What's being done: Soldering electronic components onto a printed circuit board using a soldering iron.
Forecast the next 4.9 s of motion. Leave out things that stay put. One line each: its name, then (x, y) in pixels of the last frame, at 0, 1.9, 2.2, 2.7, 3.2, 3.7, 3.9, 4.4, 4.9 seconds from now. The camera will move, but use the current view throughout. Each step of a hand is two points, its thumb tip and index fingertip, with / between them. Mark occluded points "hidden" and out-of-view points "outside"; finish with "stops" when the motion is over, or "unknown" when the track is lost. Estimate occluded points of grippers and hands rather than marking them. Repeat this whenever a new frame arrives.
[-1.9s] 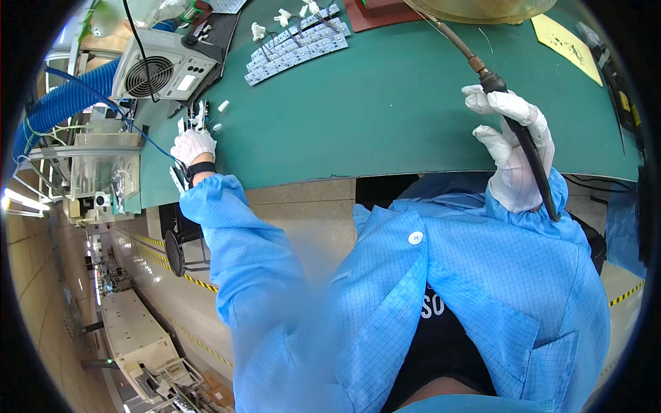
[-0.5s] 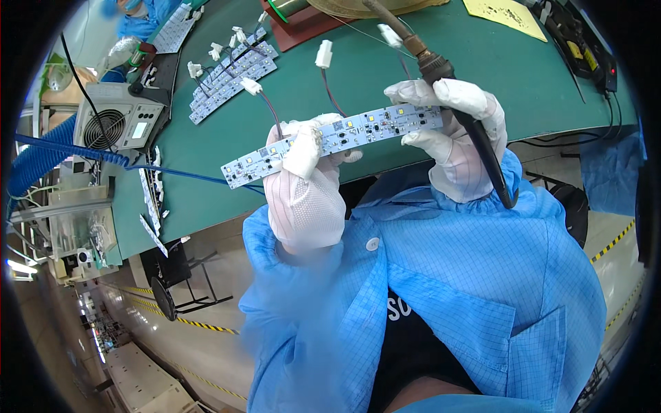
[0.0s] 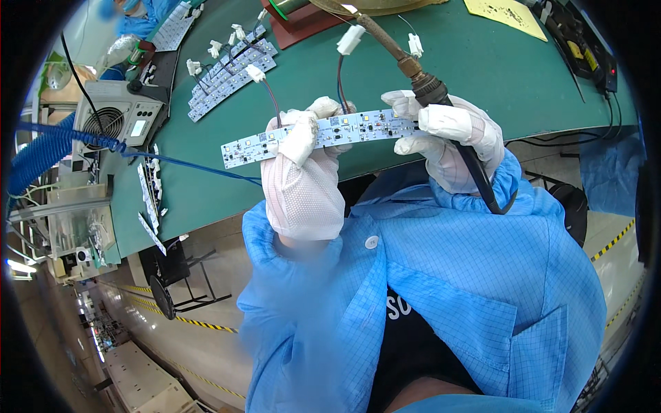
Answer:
soldering iron: (431, 91) (425, 70) (430, 74) (426, 62) (425, 63) (436, 72) (440, 84) (426, 99) (420, 86)
stack of LED circuit boards: (232, 76) (232, 76) (232, 76) (232, 76) (232, 76) (232, 76) (227, 75) (235, 9) (195, 13)
LED circuit board with connectors: (322, 133) (321, 143) (330, 139) (221, 95) (159, 136) (159, 136) (222, 89) hidden hidden
left hand: (302, 121)/(301, 109) (299, 173)/(241, 156) (278, 178)/(237, 149) (187, 129)/(177, 119) outside/(237, 405) (227, 131)/(207, 116) (237, 112)/(210, 108) (250, 18)/(231, 19) (145, 168)/(138, 176)
right hand: (407, 168)/(413, 125) (412, 142)/(429, 89) (413, 144)/(417, 96) (405, 135)/(417, 80) (410, 123)/(420, 79) (420, 121)/(426, 93) (427, 127)/(432, 104) (418, 130)/(420, 120) (423, 117)/(419, 106)

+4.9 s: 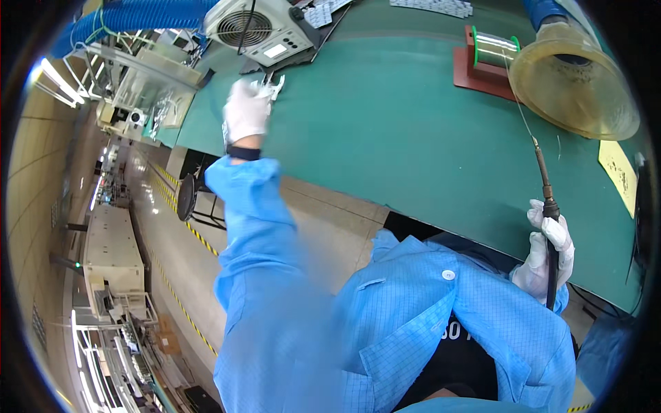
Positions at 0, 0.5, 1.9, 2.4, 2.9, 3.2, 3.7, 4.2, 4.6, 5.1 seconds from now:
soldering iron: (550, 210) (544, 208) (556, 210) (559, 194) (555, 192) (552, 191) (552, 190) (559, 193) (551, 191) (548, 192)
LED circuit board with connectors: (232, 144) (231, 142) (459, 195) (462, 201) (451, 204) (451, 201) stops
left hand: (272, 89)/(259, 91) (233, 142)/(229, 143) (466, 216)/(467, 207) (411, 220)/(400, 160) (417, 233)/(402, 169) (419, 230)/(394, 170) (415, 239)/(395, 173) (406, 224)/(384, 172) (388, 216)/(379, 165) (388, 208)/(382, 168)
right hand: (537, 230)/(542, 223) (529, 227)/(533, 220) (516, 240)/(541, 223) (526, 229)/(548, 206) (524, 226)/(549, 206) (522, 225)/(544, 205) (523, 223)/(543, 201) (527, 232)/(553, 203) (530, 226)/(548, 201) (531, 225)/(546, 200)

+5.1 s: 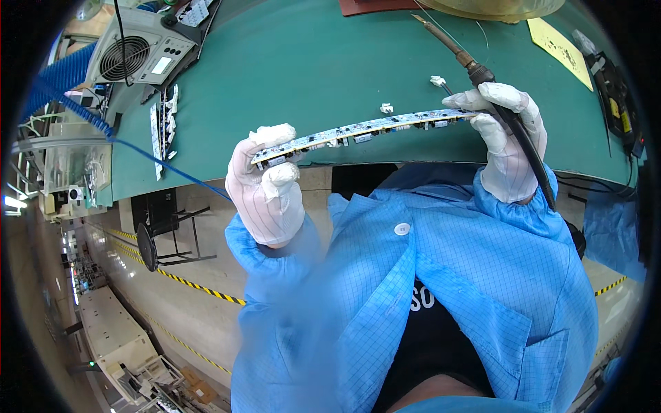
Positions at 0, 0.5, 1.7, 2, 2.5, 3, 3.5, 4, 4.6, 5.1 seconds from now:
soldering iron: (481, 77) (493, 81) (489, 81) (493, 80) (485, 83) (481, 82) (478, 83) (479, 83) (504, 79) (527, 63)
LED circuit board with connectors: (364, 128) (365, 132) (262, 27) (266, 22) stops
LED circuit board with connectors: hidden hidden hidden hidden (161, 127) (160, 131) (163, 128) (130, 111) (351, 92) (391, 94)
left hand: (286, 169)/(278, 131) (284, 187)/(263, 132) (205, 60)/(198, 49) (216, 52)/(199, 47) (172, 145)/(167, 149) (155, 147)/(146, 151) (161, 141)/(158, 148) (141, 129)/(128, 127) (323, 78)/(339, 67) (356, 79)/(370, 76)
right hand: (478, 122)/(483, 87) (484, 134)/(498, 95) (470, 137)/(488, 98) (474, 136)/(487, 100) (474, 131)/(479, 102) (474, 129)/(476, 101) (477, 129)/(473, 101) (474, 128)/(473, 104) (475, 153)/(489, 95) (515, 131)/(536, 68)

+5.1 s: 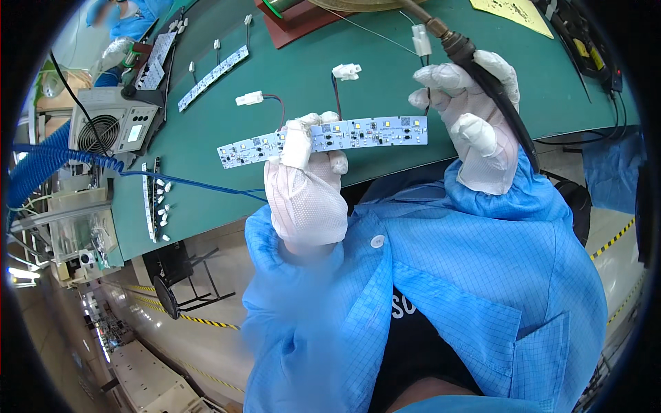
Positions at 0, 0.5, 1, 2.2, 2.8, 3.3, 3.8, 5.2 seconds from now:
soldering iron: (460, 49) (420, 66) (435, 61) (439, 62) (438, 70) (434, 70) (429, 74) (433, 79)
LED circuit board with connectors: (324, 136) (322, 132) (330, 143) (333, 150) (326, 150) (322, 149) (207, 84) (216, 85)
LED circuit board with connectors: (157, 196) (157, 196) (157, 196) (157, 196) (157, 196) (157, 196) hidden (207, 163)
left hand: (292, 127)/(308, 116) (287, 131)/(289, 106) (265, 194)/(227, 166) (278, 207)/(237, 182) (239, 195)/(234, 173) (229, 194)/(237, 175) (162, 125)/(155, 114) (185, 177)/(180, 144)
right hand: (464, 130)/(472, 50) (407, 138)/(409, 88) (423, 124)/(433, 71) (427, 127)/(441, 73) (437, 119)/(444, 77) (436, 118)/(438, 79) (433, 126)/(431, 85) (427, 141)/(433, 95)

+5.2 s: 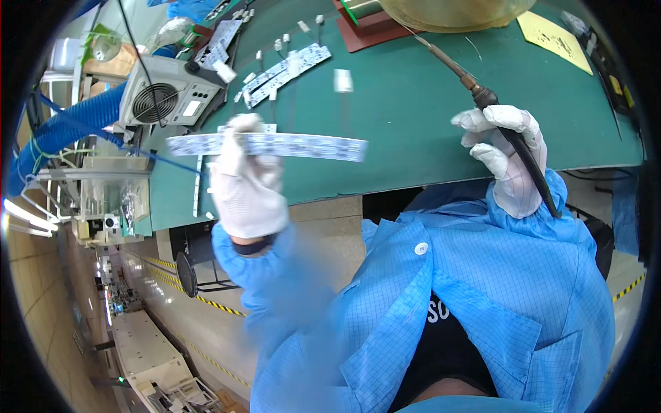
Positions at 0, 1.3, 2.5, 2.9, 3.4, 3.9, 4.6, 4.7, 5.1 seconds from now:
soldering iron: (485, 99) (492, 89) (492, 85) (493, 83) (486, 84) (486, 84) (485, 85) stops
LED circuit board with connectors: (289, 73) (289, 73) (289, 73) (289, 73) (289, 73) (289, 73) (273, 104) (275, 100) (266, 88)
LED circuit board with connectors: (268, 145) (377, 148) (386, 144) (387, 135) (387, 135) (390, 137) (391, 138) (391, 139) (389, 143)
LED circuit board with connectors: (258, 128) (258, 128) (258, 128) (258, 128) (228, 140) (225, 138) (197, 161) hidden hidden
left hand: (250, 151)/(251, 119) (392, 168)/(368, 121) (334, 183)/(309, 146) (321, 161)/(292, 124) (233, 170)/(227, 171) (235, 155)/(217, 139) (247, 138)/(240, 121) (246, 129)/(243, 115) (249, 100)/(242, 88)
right hand: (476, 153)/(485, 113) (477, 141)/(499, 95) (482, 133)/(496, 91) (480, 131)/(495, 87) (474, 129)/(488, 89) (474, 132)/(489, 91) (471, 134)/(488, 93) stops

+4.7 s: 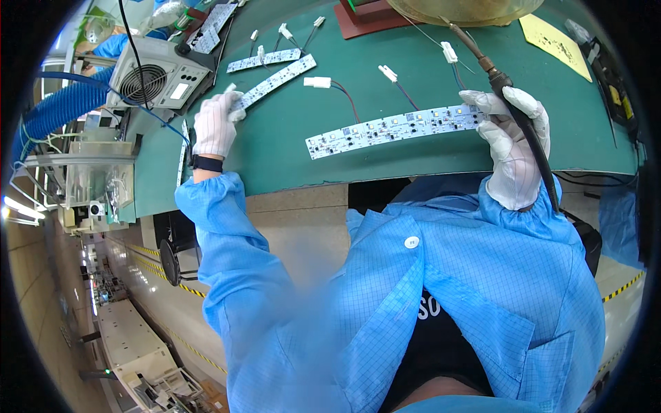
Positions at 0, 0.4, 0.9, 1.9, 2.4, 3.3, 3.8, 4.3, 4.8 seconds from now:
LED circuit board with connectors: (273, 82) (264, 69) (282, 48) hidden hidden hidden hidden hidden hidden
LED circuit board with connectors: (393, 128) (391, 133) (393, 121) (280, 56) stops
LED circuit board with connectors: hidden hidden hidden (191, 154) (202, 102) (398, 119) (381, 129) (367, 134) (378, 129)
left hand: (239, 111)/(238, 95) (245, 80)/(239, 68) (271, 87)/(270, 78) (192, 146)/(180, 153) (182, 99)/(195, 89) (321, 149)/(293, 110) (335, 159)/(295, 124) (335, 162)/(295, 125) (306, 153)/(291, 126)
right hand: (481, 131)/(504, 91) (481, 131)/(502, 94) (481, 126)/(506, 91) (484, 123)/(491, 86) (476, 128)/(488, 89) (483, 133)/(505, 92) (479, 132)/(501, 94) (476, 132)/(493, 95) (477, 140)/(499, 96)

